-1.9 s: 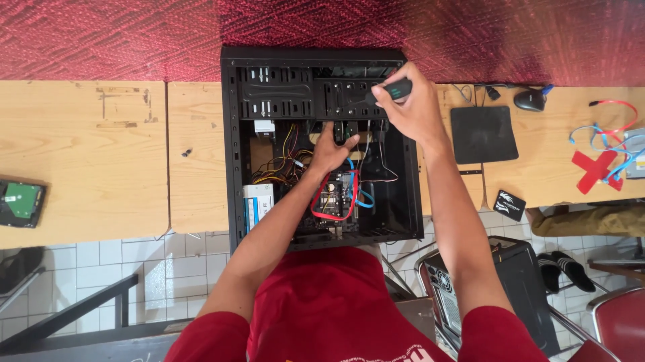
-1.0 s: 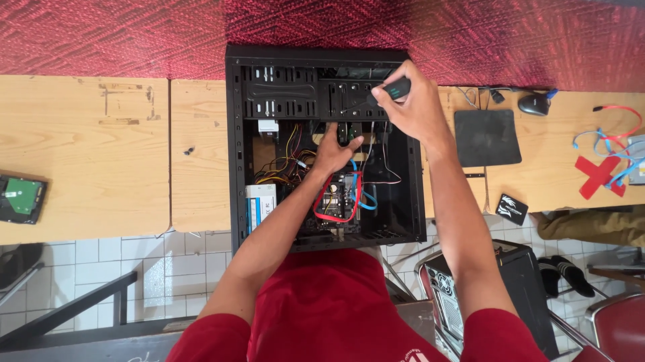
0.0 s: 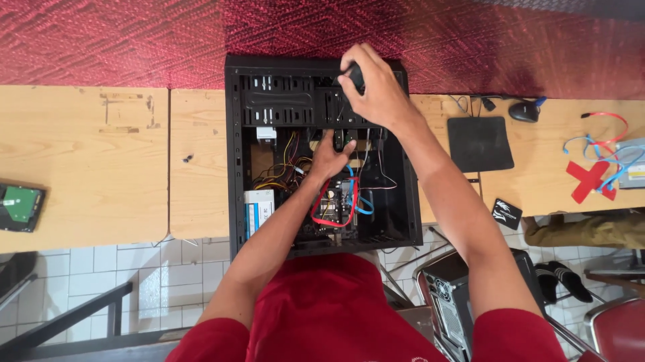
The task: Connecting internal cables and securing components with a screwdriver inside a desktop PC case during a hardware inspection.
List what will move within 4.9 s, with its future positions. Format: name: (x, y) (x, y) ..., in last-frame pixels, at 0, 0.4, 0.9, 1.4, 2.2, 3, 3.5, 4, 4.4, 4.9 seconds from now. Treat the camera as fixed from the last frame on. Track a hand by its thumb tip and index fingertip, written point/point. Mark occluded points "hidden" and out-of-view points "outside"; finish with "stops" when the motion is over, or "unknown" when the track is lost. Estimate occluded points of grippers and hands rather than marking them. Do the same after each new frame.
dark green-handled screwdriver: (355, 79) (353, 79) (358, 80) (349, 86) (358, 81) (370, 83) (364, 73) (353, 85) (366, 78) (364, 78)
left hand: (355, 143)/(330, 128) (353, 138)/(330, 128) (337, 128)/(326, 129) (330, 124)/(324, 130) (325, 123)/(326, 129) (325, 124)/(324, 130) (325, 123)/(324, 130) (330, 124)/(332, 132) (337, 132)/(338, 130) (338, 133)/(339, 131)
right hand: (344, 79)/(345, 73) (347, 75)/(340, 74) (355, 88)/(351, 82) (348, 93)/(339, 89) (340, 88)/(355, 81) (357, 74)/(371, 77) (362, 81)/(358, 77) (345, 94)/(344, 89) (352, 77)/(356, 77) (349, 85)/(365, 89)

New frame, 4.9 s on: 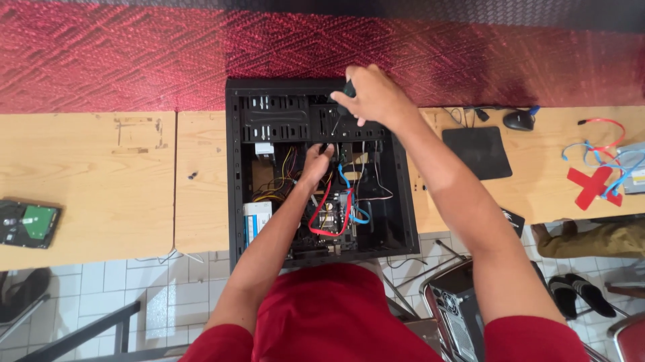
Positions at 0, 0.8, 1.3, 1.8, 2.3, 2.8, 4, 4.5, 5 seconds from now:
dark green-handled screwdriver: (349, 92) (360, 98) (355, 97) (348, 103) (347, 97) (365, 96) (380, 147) (408, 133) (398, 134)
left hand: (332, 145)/(334, 143) (323, 135)/(322, 144) (324, 135)/(323, 153) (327, 140)/(332, 144) (327, 139)/(331, 143) (328, 138)/(332, 145) (344, 141)/(329, 143) (351, 156)/(332, 144) (350, 154)/(333, 146)
right hand: (334, 98)/(350, 102) (344, 89)/(361, 104) (351, 102)/(348, 99) (343, 107)/(342, 115) (334, 98)/(344, 91) (353, 93)/(370, 97) (376, 140)/(374, 144) (428, 132)/(427, 125) (414, 135)/(416, 126)

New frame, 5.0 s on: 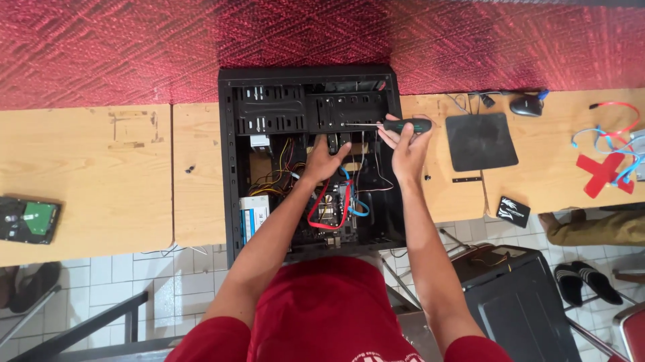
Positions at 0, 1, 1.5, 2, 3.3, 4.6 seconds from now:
dark green-handled screwdriver: (396, 126) (396, 125) (394, 126) (393, 126) (351, 95) (377, 84)
right hand: (412, 126)/(415, 116) (414, 126)/(417, 117) (411, 126)/(413, 117) (410, 126)/(412, 116) (360, 99)/(349, 77) (374, 83)/(380, 63)

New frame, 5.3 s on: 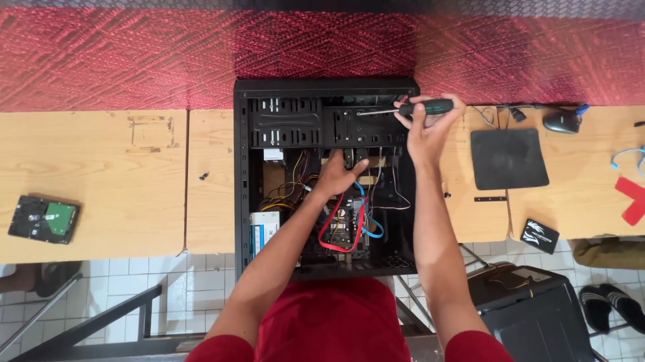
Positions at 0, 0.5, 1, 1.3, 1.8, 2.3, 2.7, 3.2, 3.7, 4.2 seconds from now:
dark green-handled screwdriver: (413, 109) (410, 108) (411, 109) (393, 93) (366, 92) (359, 97) (349, 84) (444, 135) (425, 168) hidden
left hand: (365, 165)/(348, 155) (364, 163)/(348, 155) (364, 163)/(348, 156) (365, 163)/(347, 155) (368, 162)/(339, 149) (367, 164)/(340, 150) (363, 164)/(347, 154) (363, 163)/(349, 151) (362, 162)/(348, 150) (366, 186)/(346, 159)
right hand: (422, 102)/(446, 92) (418, 101)/(439, 92) (420, 103)/(440, 92) (382, 93)/(395, 78) (351, 73)/(388, 83) (355, 79)/(371, 50) (336, 83)/(359, 80) (472, 141)/(474, 131) (418, 165)/(423, 161) (412, 170)/(413, 160)

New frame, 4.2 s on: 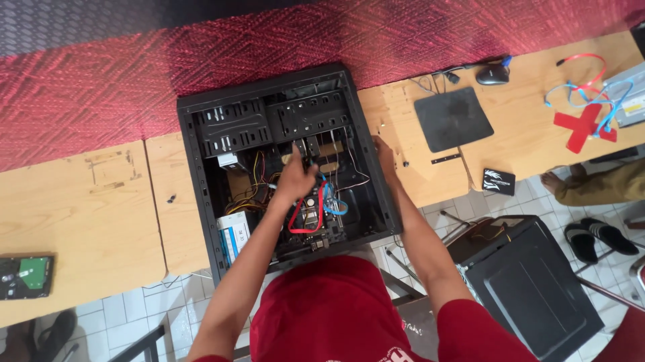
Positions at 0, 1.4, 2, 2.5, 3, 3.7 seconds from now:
dark green-handled screwdriver: hidden hidden (384, 99) (329, 110) (327, 110) (280, 86)
left hand: (319, 167)/(297, 148) (224, 228)/(199, 207) (317, 165)/(292, 150) (317, 158)/(300, 147) (317, 159)/(300, 148) (314, 158)/(294, 145)
right hand: (365, 147)/(364, 138) (380, 125)/(375, 125) (387, 103)/(388, 98) (324, 113)/(322, 107) (321, 112)/(319, 107) (273, 66)/(292, 83)

